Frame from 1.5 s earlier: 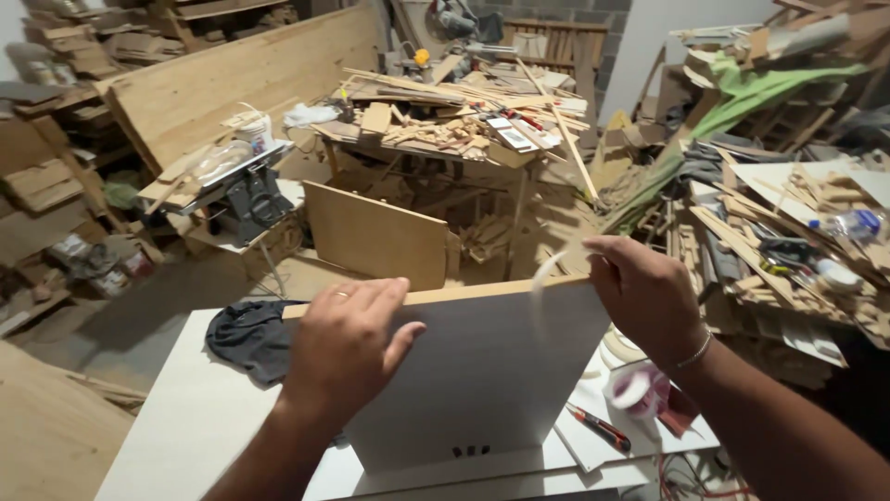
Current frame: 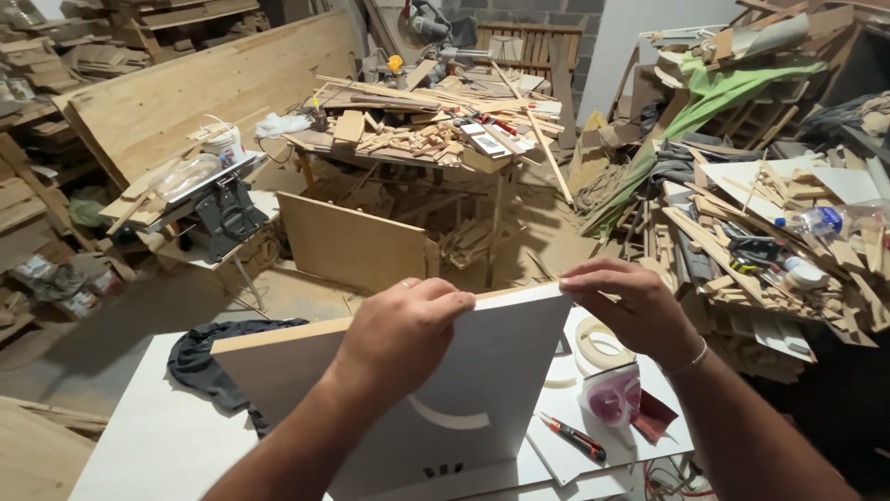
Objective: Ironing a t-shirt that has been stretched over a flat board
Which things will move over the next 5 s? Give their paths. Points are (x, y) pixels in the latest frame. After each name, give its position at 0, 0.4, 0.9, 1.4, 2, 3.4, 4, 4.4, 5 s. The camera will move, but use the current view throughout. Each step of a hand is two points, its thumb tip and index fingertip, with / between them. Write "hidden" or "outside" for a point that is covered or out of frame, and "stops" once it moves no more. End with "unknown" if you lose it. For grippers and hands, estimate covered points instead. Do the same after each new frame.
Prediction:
white laminated board: (424, 404) (425, 394) (411, 393) (411, 394) (405, 395) (406, 388) (404, 382) (399, 386) (372, 395)
white edge banding strip: (414, 401) (418, 311) (413, 311) (412, 312) (408, 311) (415, 305) (404, 305) (401, 307) (358, 310)
left hand: (446, 314)/(467, 305) (326, 323)/(358, 316) (241, 361)/(256, 334) (235, 352)/(231, 327) (235, 352)/(235, 342) (245, 331)/(243, 322) (239, 339)/(239, 323) (241, 339)/(239, 324) (262, 330)/(259, 312)
right hand: (571, 296)/(562, 287) (568, 297)/(556, 285) (571, 286)/(560, 282) (580, 288)/(568, 282) (577, 295)/(564, 286) (594, 298)/(582, 286) (571, 310)/(562, 289) (477, 325)/(482, 300) (359, 319)/(360, 300)

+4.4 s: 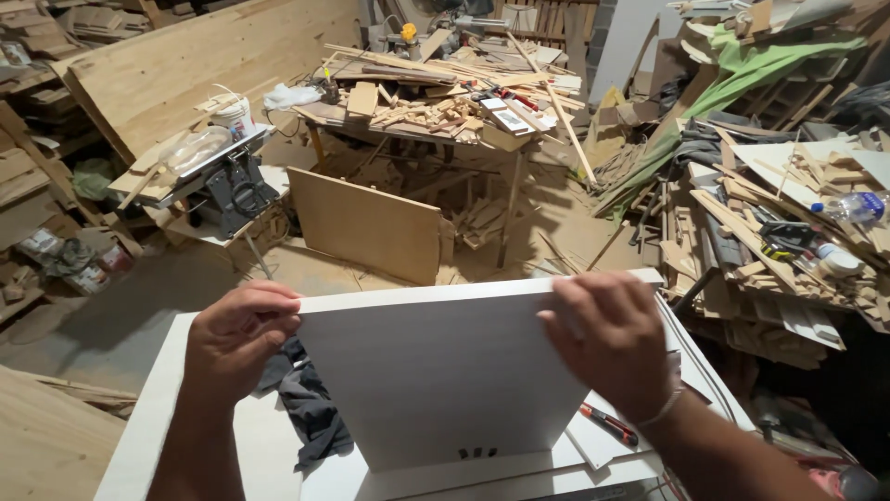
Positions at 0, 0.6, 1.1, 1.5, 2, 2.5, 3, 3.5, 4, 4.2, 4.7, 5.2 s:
white laminated board: (466, 373) (455, 385) (479, 393) (511, 372) (521, 374) (455, 370) (426, 353) (427, 357) (417, 357) (422, 365) (421, 370) (416, 371)
white edge banding strip: (466, 291) (430, 295) (459, 291) (498, 284) (518, 286) (471, 286) (471, 290) (475, 287) (467, 290) (474, 296) (476, 298) (468, 299)
dark grey t-shirt cloth: (314, 415) (314, 415) (314, 415) (314, 415) (314, 415) (314, 415) (314, 415) (349, 378) (344, 375) (314, 363) (279, 348) (290, 372)
left hand: (298, 323)/(297, 306) (327, 314)/(324, 296) (434, 305)/(436, 283) (439, 296)/(435, 282) (370, 310)/(379, 293) (348, 308)/(357, 292) (248, 331)/(244, 314) (317, 360)/(316, 365) (319, 360)/(321, 361) (298, 303)/(301, 308) (243, 281)/(247, 274) (221, 379)/(233, 375)
right hand: (543, 311)/(550, 285) (435, 305)/(437, 285) (472, 306)/(470, 281) (573, 296)/(587, 269) (591, 297)/(609, 273) (551, 304)/(574, 267) (485, 311)/(501, 284) (489, 312)/(500, 283) (479, 314)/(496, 285) (486, 316)/(499, 293) (479, 316)/(494, 299) (478, 316)/(493, 300)

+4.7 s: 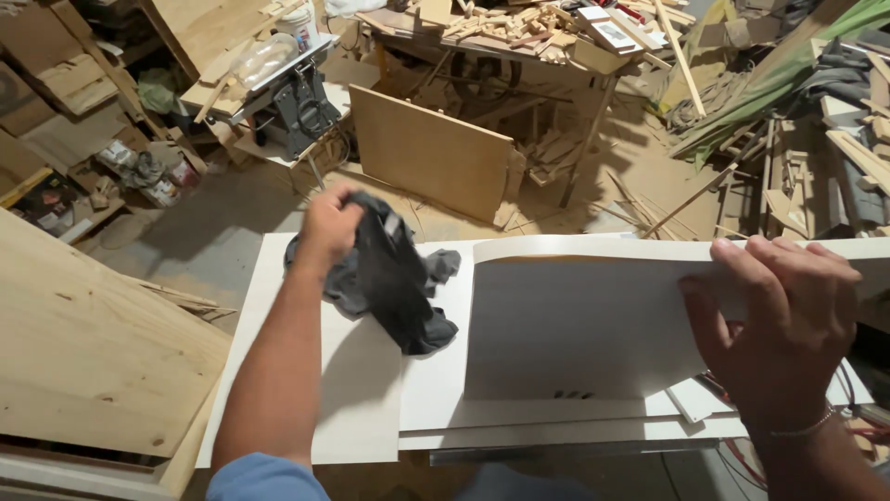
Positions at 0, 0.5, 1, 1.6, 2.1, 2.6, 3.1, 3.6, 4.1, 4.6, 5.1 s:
white laminated board: (605, 324) (601, 324) (592, 319) (597, 317) (605, 325) (605, 324) (617, 323) (640, 338) (640, 339) (660, 345) (668, 351)
white edge banding strip: (688, 250) (679, 251) (660, 242) (668, 246) (676, 260) (678, 254) (688, 246) (684, 243) (661, 240) (673, 236) (696, 236)
dark grey t-shirt cloth: (396, 278) (396, 302) (395, 306) (401, 308) (392, 293) (399, 331) (394, 287) (581, 154) (624, 190) (640, 187) (643, 181)
left hand: (362, 206)/(367, 200) (337, 303)/(346, 300) (331, 338)/(316, 362) (354, 303)/(348, 307) (322, 271)/(323, 259) (364, 386)/(368, 362) (339, 243)/(336, 243) (582, 25)/(589, 25) (595, 166)/(594, 169) (609, 176)/(618, 175) (633, 172)/(623, 169)
right hand: (689, 271)/(721, 254) (691, 271)/(721, 255) (684, 264)/(716, 240) (692, 273)/(716, 243) (701, 281)/(731, 255) (697, 275)/(726, 251) (684, 271)/(716, 249) (700, 273)/(721, 249) (698, 290)/(704, 238) (719, 237)/(728, 174) (641, 142)/(644, 137)

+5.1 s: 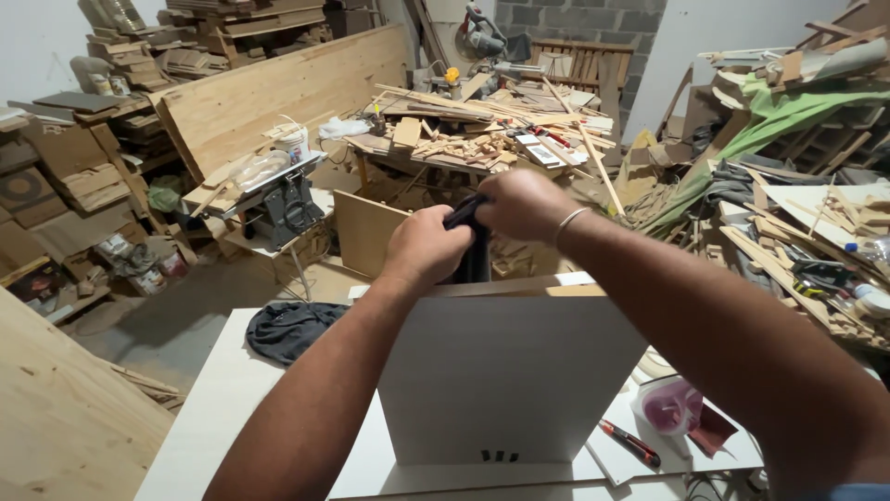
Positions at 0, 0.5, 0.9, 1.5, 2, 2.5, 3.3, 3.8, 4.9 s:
dark grey t-shirt cloth: (470, 244) (516, 200) (538, 229) (545, 230) (595, 221) (543, 330) (532, 327) (481, 353) (519, 347)
left hand: (460, 237)/(466, 238) (445, 229)/(444, 222) (430, 219)/(444, 210) (428, 222)/(444, 218) (425, 208)/(439, 211) (435, 208)/(441, 224) (434, 202)/(427, 218) (331, 365)/(352, 324) (373, 303)/(365, 301)
right hand: (475, 220)/(485, 218) (549, 91)/(553, 112) (610, 170)/(603, 169) (644, 175)/(652, 169) (779, 220)/(739, 192) (656, 293)/(651, 282) (569, 324)/(571, 265) (572, 340)/(572, 274) (671, 310)/(691, 314)

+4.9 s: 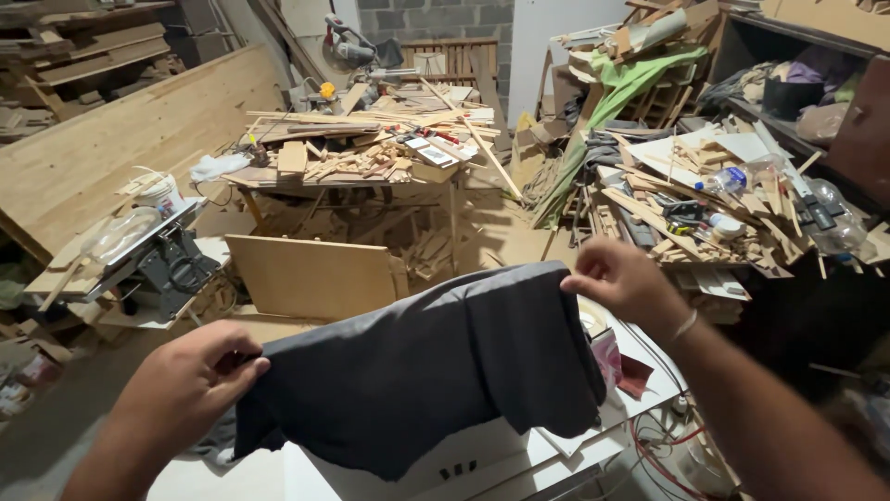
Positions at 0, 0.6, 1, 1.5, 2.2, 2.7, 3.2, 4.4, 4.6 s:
dark grey t-shirt cloth: (431, 369) (424, 377) (432, 376) (426, 376) (431, 383) (429, 389) (434, 381) (423, 382) (423, 381)
left hand: (262, 369)/(254, 368) (256, 372)/(251, 370) (248, 373)/(246, 370) (242, 380)/(242, 374) (245, 357)/(248, 358) (240, 360)/(245, 357) (249, 379)/(253, 375) (242, 378)/(243, 372) (239, 372)/(249, 369)
right hand: (562, 291)/(579, 289) (538, 332)/(562, 327) (563, 280)/(561, 270) (567, 279)/(562, 269) (550, 263)/(553, 273) (553, 267)/(552, 275) (560, 285)/(553, 278) (559, 283)/(553, 275) (555, 270)/(552, 274)

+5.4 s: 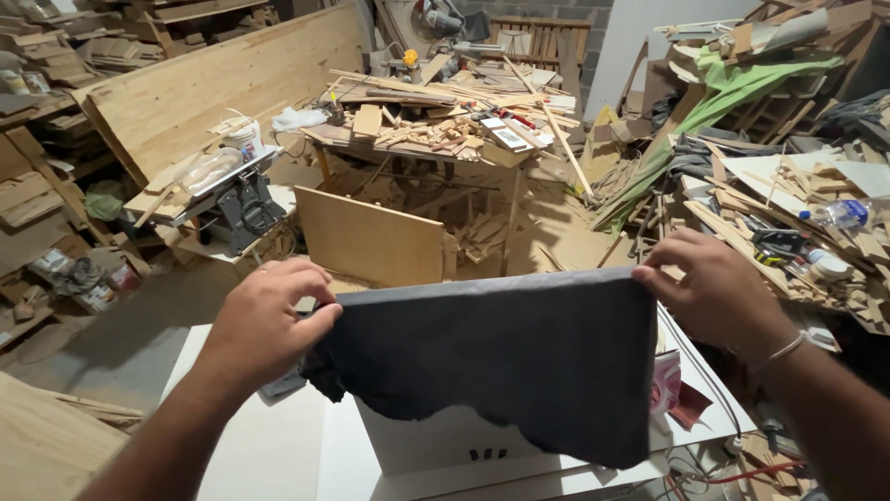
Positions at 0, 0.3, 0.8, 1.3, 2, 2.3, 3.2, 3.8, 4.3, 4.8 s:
white laminated board: (487, 379) (483, 380) (478, 380) (480, 378) (485, 381) (482, 378) (477, 369) (521, 355) (532, 350) (546, 358)
dark grey t-shirt cloth: (494, 356) (476, 360) (476, 361) (488, 361) (493, 367) (491, 364) (486, 359) (521, 349) (570, 339) (547, 337)
left hand: (334, 311)/(328, 313) (341, 318)/(346, 306) (349, 318)/(347, 312) (373, 314)/(367, 310) (419, 315)/(414, 314) (414, 314)/(406, 311) (347, 318)/(325, 312) (580, 316)/(536, 252) (552, 330)/(520, 276) (570, 324)/(530, 280)
right hand: (636, 277)/(643, 275) (536, 321)/(534, 276) (427, 348)/(422, 297) (612, 295)/(607, 276) (624, 300)/(621, 290) (619, 294)/(616, 286) (629, 287)/(628, 278) (639, 298)/(634, 274) (724, 359)/(725, 339) (671, 411)/(667, 405)

